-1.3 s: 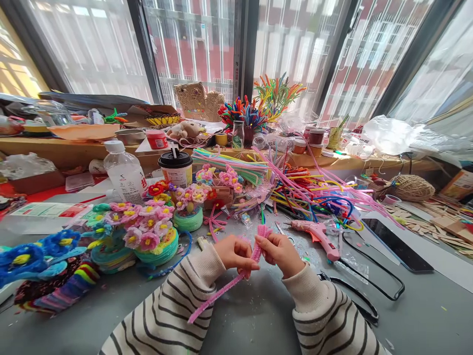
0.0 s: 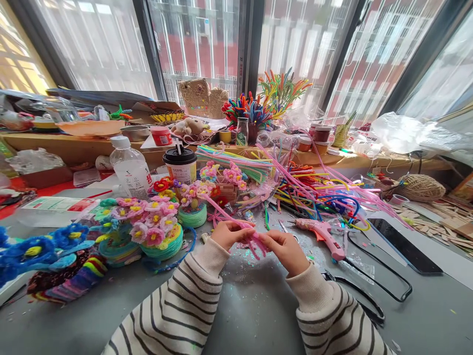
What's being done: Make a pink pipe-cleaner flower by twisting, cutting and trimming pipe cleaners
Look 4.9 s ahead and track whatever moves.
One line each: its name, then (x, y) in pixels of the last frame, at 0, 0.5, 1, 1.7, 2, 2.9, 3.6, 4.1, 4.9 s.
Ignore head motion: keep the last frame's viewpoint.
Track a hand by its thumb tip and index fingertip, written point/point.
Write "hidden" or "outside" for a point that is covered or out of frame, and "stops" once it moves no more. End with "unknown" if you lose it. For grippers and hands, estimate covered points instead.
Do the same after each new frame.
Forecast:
folded pink pipe-cleaner bundle: (252, 239) (255, 241) (253, 243) (254, 240) (245, 237) (259, 232) (263, 232) stops
left hand: (256, 230)/(255, 226) (255, 232)/(257, 228) (256, 239)/(261, 231) (258, 232)/(263, 229) (258, 228)/(258, 235) (264, 235)/(262, 247) (262, 237)/(259, 251) (260, 234)/(257, 249) (264, 244)/(264, 252)
right hand: (260, 236)/(259, 247) (259, 238)/(260, 240) (256, 244)/(258, 237) (257, 241)/(257, 239) (264, 234)/(261, 238) (272, 226)/(272, 227) (281, 220)/(281, 220) (260, 233)/(257, 233) (268, 228)/(264, 230)

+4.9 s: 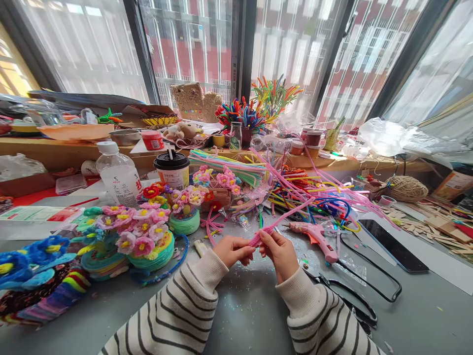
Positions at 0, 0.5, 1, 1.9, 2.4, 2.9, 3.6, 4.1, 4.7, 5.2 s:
folded pink pipe-cleaner bundle: (260, 237) (246, 219) (250, 220) (245, 214) (253, 226) stops
large black-handled scissors: (320, 280) (317, 280) (319, 279) (290, 286) (271, 276) (265, 277) (257, 273) (254, 273) (254, 269) (256, 269)
left hand: (259, 250)/(259, 258) (244, 231)/(242, 232) (243, 230)/(240, 229) (238, 222)/(232, 225) (247, 229)/(240, 234) (242, 226)/(240, 233) (240, 225)/(237, 238) (242, 226)/(238, 240) stops
right hand: (262, 233)/(258, 236) (317, 286)/(314, 277) (350, 310)/(337, 300) (326, 333)/(291, 314) (292, 313)/(271, 306) (267, 307)/(267, 308) (266, 308)/(253, 300) (247, 328)/(256, 312) (254, 313)/(262, 307) (254, 311)/(264, 307)

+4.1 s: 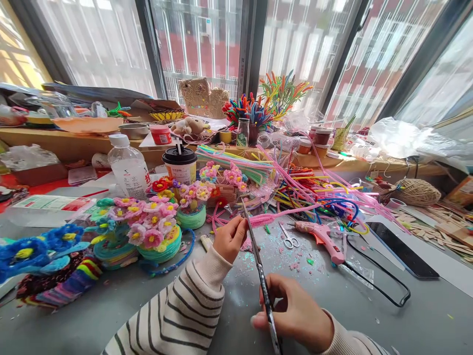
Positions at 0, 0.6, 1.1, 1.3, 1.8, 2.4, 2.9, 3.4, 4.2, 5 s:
large black-handled scissors: (260, 269) (261, 266) (262, 266) (264, 264) (263, 263) (257, 259) (259, 261) (258, 263) (259, 259) (263, 265)
right hand: (253, 322)/(262, 308) (261, 308)/(268, 303) (261, 307)/(269, 303) (269, 302)/(271, 301) (262, 299)/(270, 301) (254, 292)/(261, 292) (255, 296)/(263, 295) (257, 298)/(263, 299) (261, 293)/(263, 296) (266, 301)/(269, 306)

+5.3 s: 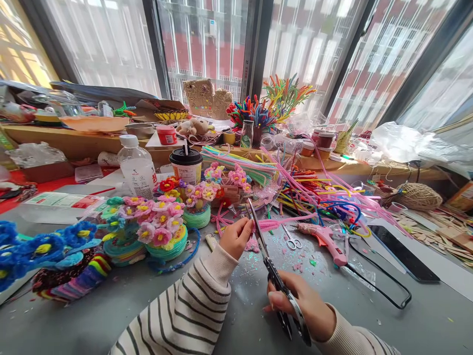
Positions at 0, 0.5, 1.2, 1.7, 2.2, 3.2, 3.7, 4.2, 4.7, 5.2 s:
large black-handled scissors: (268, 263) (268, 261) (269, 258) (267, 259) (271, 259) (275, 259) (316, 268) (322, 278) (323, 283) (323, 283)
short thin pink pipe-cleaner piece: (253, 222) (253, 224) (254, 224) (251, 223) (252, 223) (257, 227) (248, 226) (250, 232) (260, 244) (257, 244)
left hand: (254, 224)/(249, 236) (253, 224)/(249, 236) (254, 225)/(249, 237) (254, 224)/(248, 236) (253, 223)/(247, 235) (257, 227)/(251, 240) (250, 225)/(251, 226) (250, 234)/(250, 233) (263, 242)/(261, 244) (262, 243)/(255, 243)
right hand: (269, 296)/(275, 301) (270, 294)/(274, 295) (270, 292)/(272, 292) (265, 290)/(274, 290) (288, 295)/(280, 295) (271, 285)/(282, 289) (315, 287)/(324, 294) (354, 308)/(343, 302) (261, 250)/(258, 242) (261, 249)/(257, 244)

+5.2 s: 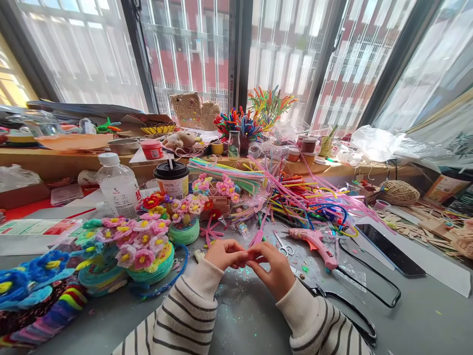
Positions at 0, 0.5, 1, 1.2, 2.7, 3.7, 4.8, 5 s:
folded pink pipe-cleaner bundle: (258, 237) (258, 237) (258, 237) (258, 237) (258, 237) (259, 215) (241, 241) (243, 241)
short thin pink pipe-cleaner piece: (247, 256) (248, 255) (247, 252) (249, 253) (246, 252) (234, 236) (249, 243) (251, 230)
left hand: (251, 254)/(246, 255) (250, 251)/(249, 254) (249, 248)/(244, 251) (252, 253)/(249, 250) (249, 248)/(246, 252) (240, 234)/(241, 238) (246, 238)/(245, 241) (251, 244)/(249, 242)
right hand: (251, 261)/(247, 256) (252, 256)/(251, 256) (252, 256)/(250, 255) (252, 255)/(250, 254) (348, 200)/(345, 197) (270, 218)/(266, 215) (252, 242)/(253, 247) (254, 241)/(253, 245)

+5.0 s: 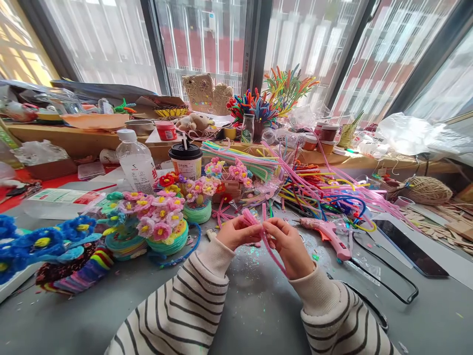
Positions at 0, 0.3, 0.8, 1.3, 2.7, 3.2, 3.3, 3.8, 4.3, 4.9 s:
folded pink pipe-cleaner bundle: (255, 223) (254, 223) (250, 218) (247, 219) (278, 214) (276, 216) (277, 216) (260, 235) (261, 230) (268, 223)
short thin pink pipe-cleaner piece: (264, 214) (269, 221) (259, 228) hidden (263, 221) (265, 225) (266, 229) hidden hidden hidden
left hand: (263, 227)/(260, 226) (263, 229)/(261, 227) (256, 222)/(252, 218) (254, 222)/(252, 219) (258, 222)/(261, 223) (262, 229)/(257, 228) (265, 233)/(260, 232) (262, 232)/(260, 229) (260, 227)/(257, 226) (258, 224)/(254, 221)
right hand: (266, 224)/(265, 228) (268, 223)/(270, 231) (269, 224)/(267, 227) (252, 244)/(251, 249) (276, 219)/(275, 226) (275, 222)/(275, 229) (277, 220)/(277, 227) (262, 243)/(265, 250) (262, 234)/(267, 246) (268, 223)/(269, 235)

